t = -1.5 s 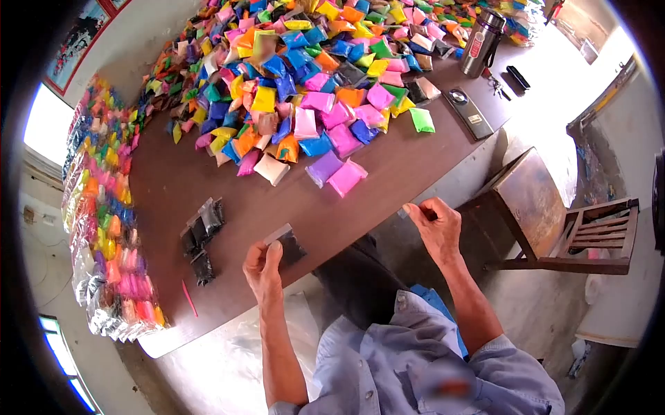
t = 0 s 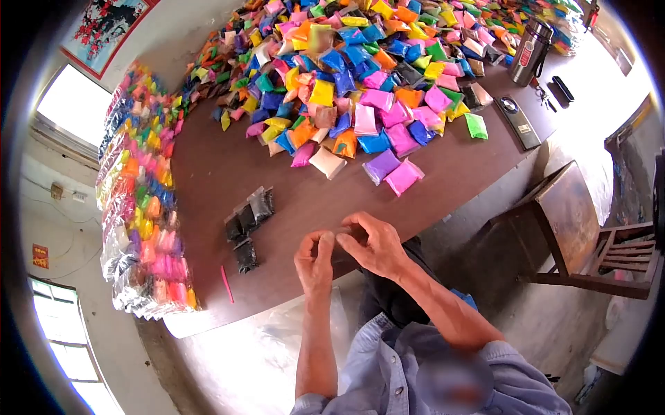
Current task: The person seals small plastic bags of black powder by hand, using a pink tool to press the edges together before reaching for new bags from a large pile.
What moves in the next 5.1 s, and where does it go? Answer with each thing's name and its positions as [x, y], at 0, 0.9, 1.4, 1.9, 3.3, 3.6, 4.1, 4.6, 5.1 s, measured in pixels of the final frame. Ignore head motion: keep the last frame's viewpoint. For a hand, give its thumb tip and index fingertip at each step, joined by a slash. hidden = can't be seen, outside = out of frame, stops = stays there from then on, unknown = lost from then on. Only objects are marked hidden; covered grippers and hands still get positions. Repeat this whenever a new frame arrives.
small clear bag of black powder: [338, 243] [338, 244] [340, 242] [342, 239] [339, 225] [342, 221] [343, 218] [338, 227] [335, 237]
left hand: [329, 235]/[331, 236] [330, 235]/[331, 235] [330, 236]/[336, 234] [333, 234]/[336, 236] [337, 238]/[335, 230] [340, 239]/[333, 226] [343, 240]/[334, 223] [336, 241]/[330, 228] [330, 240]/[332, 237]
right hand: [345, 232]/[349, 229] [346, 234]/[349, 230] [346, 236]/[349, 229] [345, 233]/[350, 223] [347, 229]/[354, 215] [350, 230]/[356, 213] [351, 228]/[358, 212] [346, 235]/[353, 224] [344, 237]/[347, 229]

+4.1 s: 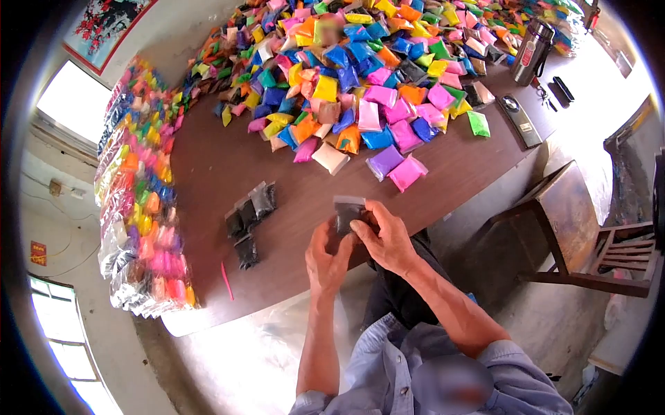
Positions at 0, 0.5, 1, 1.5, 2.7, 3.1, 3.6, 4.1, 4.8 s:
small clear bag of black powder: [347, 214] [342, 222] [339, 232] [339, 237] [347, 237] [344, 236] [345, 233] [345, 231] [342, 225]
left hand: [347, 236]/[337, 219] [340, 237]/[334, 224] [334, 235]/[336, 233] [331, 233]/[334, 235] [339, 233]/[341, 230] [333, 234]/[337, 231] [335, 234]/[337, 232] [337, 232]/[338, 236] [340, 231]/[339, 235]
right hand: [355, 224]/[363, 208] [351, 230]/[357, 220] [348, 233]/[351, 225] [348, 234]/[348, 226] [352, 228]/[353, 224] stops

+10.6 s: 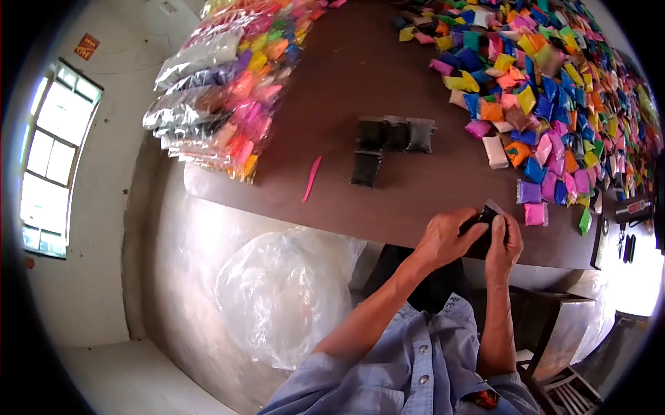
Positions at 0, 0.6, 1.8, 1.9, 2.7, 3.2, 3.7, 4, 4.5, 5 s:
small clear bag of black powder: [486, 218] [489, 215] [489, 215] [489, 216] [484, 223] [481, 225] [472, 228] stops
thin pink plastic tool: [311, 178] [311, 178] [311, 178] [311, 178] [311, 178] [311, 178] [311, 178] [312, 175] [296, 174] [300, 177]
left hand: [481, 226]/[474, 219] [479, 226]/[475, 215] [479, 228]/[477, 211] [481, 227]/[477, 212] [480, 220]/[477, 216] [478, 219]/[474, 216] [398, 212]/[393, 203] [319, 185]/[312, 181] [294, 180]/[295, 180] [304, 186]/[306, 182]
right hand: [499, 218]/[495, 212] [496, 223]/[493, 210] [499, 222]/[497, 216] [499, 222]/[497, 216] [492, 228]/[492, 220] [490, 226]/[492, 219] [482, 223]/[486, 214] [485, 230]/[496, 216] [471, 261]/[485, 240] [473, 256]/[479, 245]

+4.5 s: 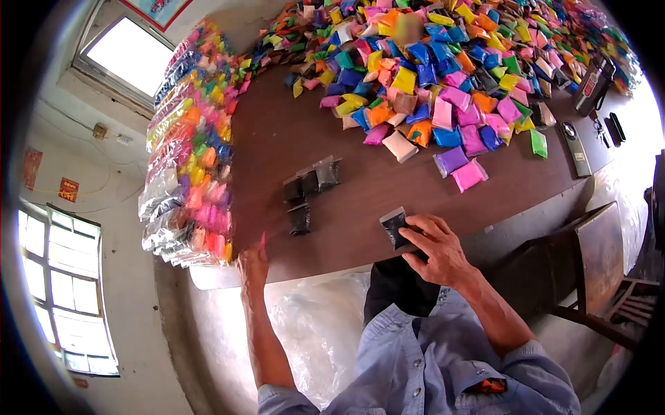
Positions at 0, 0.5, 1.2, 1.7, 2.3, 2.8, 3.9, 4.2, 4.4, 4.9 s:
small clear bag of black powder: [397, 228] [397, 227] [397, 228] [398, 228] [396, 228] [401, 225] [411, 216] stops
thin pink plastic tool: [262, 245] [264, 246] [377, 219] [395, 210] [385, 219] [371, 226] [390, 211] [413, 214] [408, 203] [393, 212]
left hand: [259, 250]/[260, 250] [264, 252]/[265, 249] [371, 224]/[369, 222] [388, 213]/[385, 211] [377, 225]/[374, 223] [366, 230]/[363, 230] [384, 215]/[382, 214] [405, 218]/[402, 218] [403, 203]/[400, 204] [388, 218]/[386, 217]
right hand: [409, 254]/[407, 232] [410, 249]/[404, 238] [410, 247]/[403, 240] [410, 247]/[403, 238] [411, 248]/[403, 240] [407, 251]/[406, 236] [421, 231]/[421, 221] stops

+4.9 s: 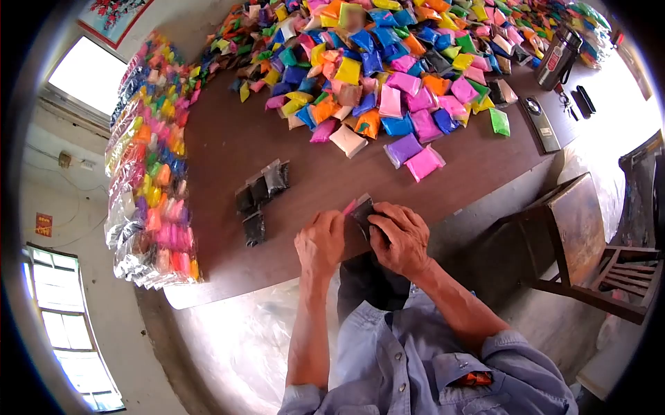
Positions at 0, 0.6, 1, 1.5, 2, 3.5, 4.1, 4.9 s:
thin pink plastic tool: [346, 211] [339, 214] [375, 262] [345, 244] [339, 226] [334, 215] [354, 225] [341, 208]
left hand: [342, 218]/[339, 217] [332, 220]/[329, 218] [370, 270]/[369, 268] [340, 252]/[336, 250] [334, 237]/[330, 233] [330, 223]/[328, 219] [346, 233]/[343, 231] [335, 215]/[333, 215]

